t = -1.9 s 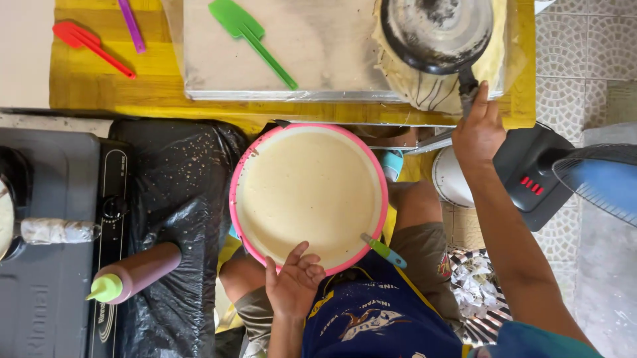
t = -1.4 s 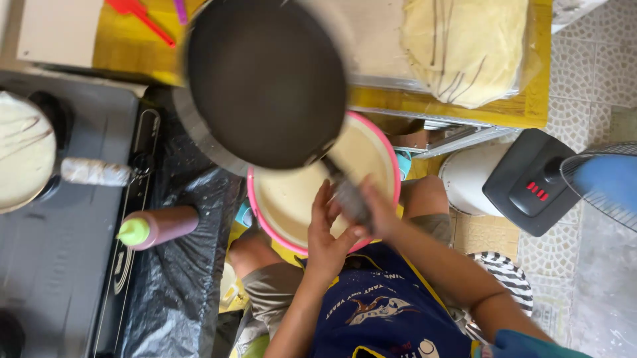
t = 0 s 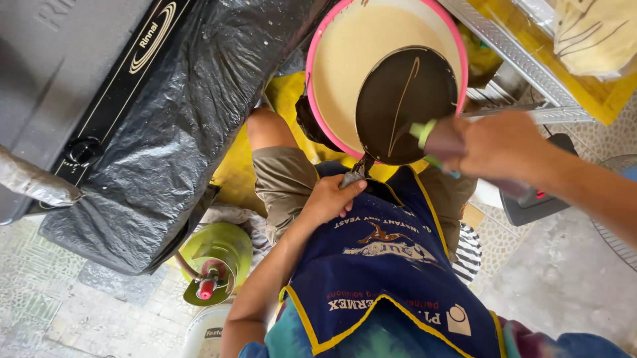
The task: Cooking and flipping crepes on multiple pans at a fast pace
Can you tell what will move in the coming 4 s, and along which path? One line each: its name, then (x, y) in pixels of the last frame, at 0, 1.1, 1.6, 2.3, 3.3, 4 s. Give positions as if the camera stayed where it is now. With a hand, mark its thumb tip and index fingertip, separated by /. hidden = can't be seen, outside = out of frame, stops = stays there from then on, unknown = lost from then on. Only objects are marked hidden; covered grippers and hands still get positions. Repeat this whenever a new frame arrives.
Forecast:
black crepe pan with wrapped handle: (406, 105) (259, 104) (384, 97) (393, 50) (383, 29) (449, 89)
squeeze bottle with green cap: (468, 151) (209, 17) stops
ladle with green handle: (438, 165) hidden (458, 119) (470, 97) (445, 95) (475, 89)
left hand: (363, 182)/(354, 196) (279, 226)/(273, 228) (327, 178)/(308, 184) (337, 121)/(318, 133) (357, 136)/(357, 149) (369, 163)/(354, 175)
right hand: (447, 172)/(466, 137) (330, 111)/(331, 77) (479, 134)/(481, 133) (515, 139)/(521, 117) (497, 145)/(503, 121) (499, 145)/(513, 126)

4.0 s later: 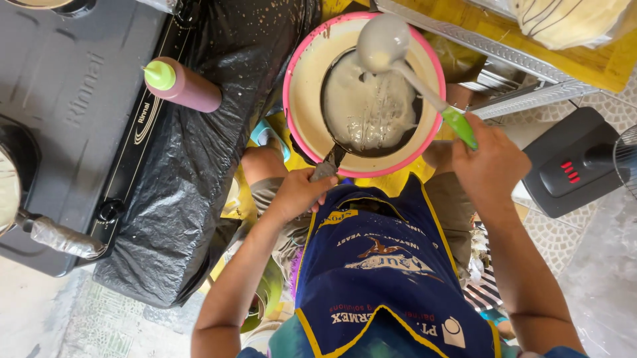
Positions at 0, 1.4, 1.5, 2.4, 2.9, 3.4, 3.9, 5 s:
black crepe pan with wrapped handle: (371, 102) (365, 111) (358, 109) (249, 112) outside outside outside outside
black crepe pan with wrapped handle: (7, 191) (7, 191) (7, 191) outside outside outside outside outside
ladle with green handle: (423, 89) (416, 147) (411, 152) (421, 159) (426, 163) stops
left hand: (336, 179)/(327, 192) (301, 170)/(292, 168) (302, 171)/(292, 168) (291, 208)/(292, 206) (35, 230)/(63, 230) (65, 223)/(76, 226) (212, 198)/(189, 219) (219, 278)/(215, 278)
right hand: (458, 138)/(466, 118) (442, 163)/(438, 152) (436, 166)/(431, 153) (14, 236)/(33, 247) (240, 124)/(201, 127) (547, 137)/(540, 112) (562, 60)/(618, 19) (185, 114)/(191, 55)

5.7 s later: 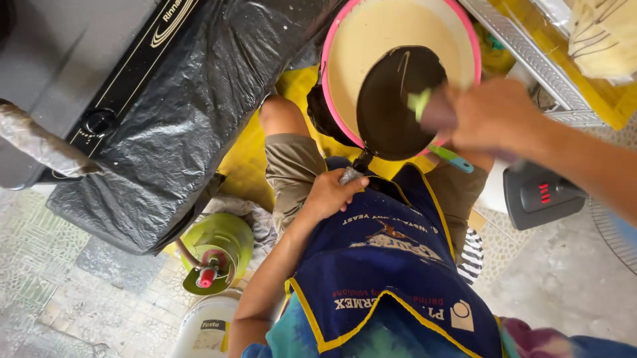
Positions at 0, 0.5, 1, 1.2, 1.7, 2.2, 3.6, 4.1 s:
black crepe pan with wrapped handle: (402, 102) (372, 86) (159, 98) (262, 76) (374, 65) (394, 45) (428, 66) (444, 75)
squeeze bottle with green cap: (458, 119) (479, 103) outside stops
ladle with green handle: (446, 155) (446, 155) (452, 137) (455, 129) (463, 109) (488, 102) (472, 79) (505, 78)
left hand: (365, 180)/(355, 190) (334, 185)/(331, 192) (245, 229)/(239, 229) (283, 207)/(273, 211) (335, 152)/(315, 158) (342, 119)/(319, 117) (387, 106)/(380, 129) (391, 147)/(378, 158)
right hand: (438, 149)/(452, 104) (449, 110)/(460, 63) (217, 11)/outside (334, 87)/(337, 55) (487, 124)/(489, 125) (537, 132)/(541, 116) (502, 125)/(516, 103) (525, 134)/(543, 114)

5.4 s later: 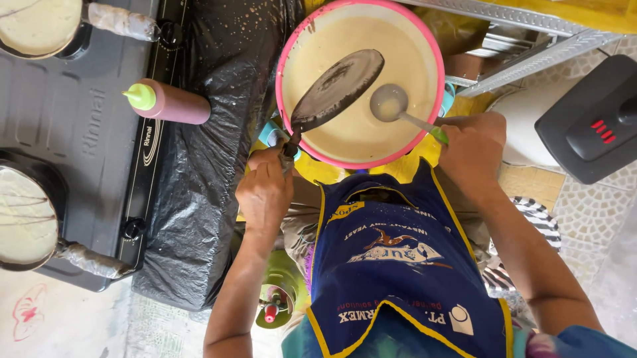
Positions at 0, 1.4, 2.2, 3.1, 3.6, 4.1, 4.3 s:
black crepe pan with wrapped handle: (38, 20) (6, 24) outside outside outside outside outside
black crepe pan with wrapped handle: (337, 89) (308, 74) outside (101, 68) stops
ladle with green handle: (418, 122) (422, 145) stops
crepe with chocolate stripes: (38, 20) (10, 24) outside outside outside outside outside
left hand: (292, 171)/(275, 164) (300, 153)/(300, 158) (91, 15)/(118, 16) (396, 106)/(381, 79) outside outside outside
right hand: (444, 142)/(446, 130) (95, 14)/(123, 33) (530, 39)/(497, 23) (476, 34)/(451, 41) outside outside outside

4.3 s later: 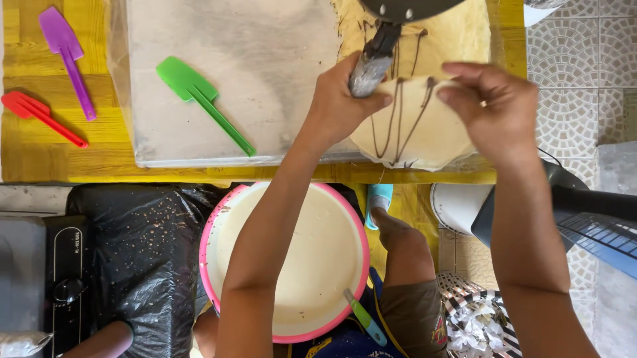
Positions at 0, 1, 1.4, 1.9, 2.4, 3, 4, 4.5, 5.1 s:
black crepe pan with wrapped handle: (410, 5) outside outside outside outside outside (212, 334) (182, 338) (206, 306)
squeeze bottle with green cap: (102, 342) (102, 342) (178, 345) outside outside outside stops
ladle with green handle: (361, 313) (361, 313) (361, 313) (361, 313) (361, 313) hidden (340, 292) (267, 310) (273, 336)
crepe with chocolate stripes: (410, 121) hidden hidden (417, 182) stops
left hand: (388, 98)/(377, 69) outside outside outside outside outside outside outside outside
right hand: (445, 89)/(448, 72) outside outside outside outside outside/(228, 349) outside/(381, 339) outside outside

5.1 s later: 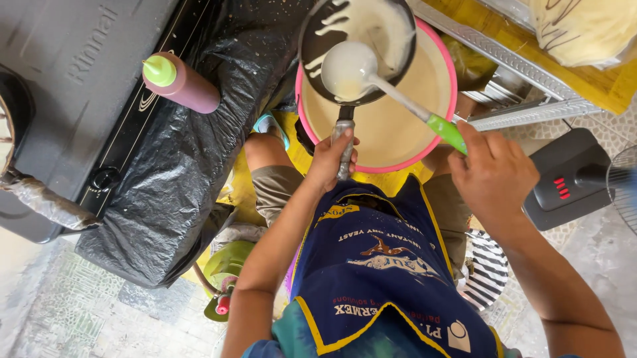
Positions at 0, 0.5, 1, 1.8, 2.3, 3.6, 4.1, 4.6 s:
black crepe pan with wrapped handle: (5, 139) (5, 139) (5, 139) (5, 139) (5, 139) outside hidden hidden
black crepe pan with wrapped handle: (357, 46) (385, 94) (398, 91) (370, 95) (392, 84) (0, 100) hidden hidden
ladle with green handle: (403, 100) (428, 92) (459, 86) (421, 140) (407, 164) (410, 172) stops
left hand: (346, 132)/(353, 143) (358, 160)/(351, 169) (362, 170)/(357, 176) (311, 158)/(299, 148) (309, 161)/(305, 158) (27, 182)/(56, 182) (71, 300)/(114, 276) (216, 300)/(210, 309)
right hand: (459, 146)/(462, 123) (466, 140)/(478, 120) (492, 147)/(504, 127) (448, 169)/(454, 152) (418, 175)/(423, 166) (223, 113)/(184, 108) (436, 154)/(424, 156) unknown

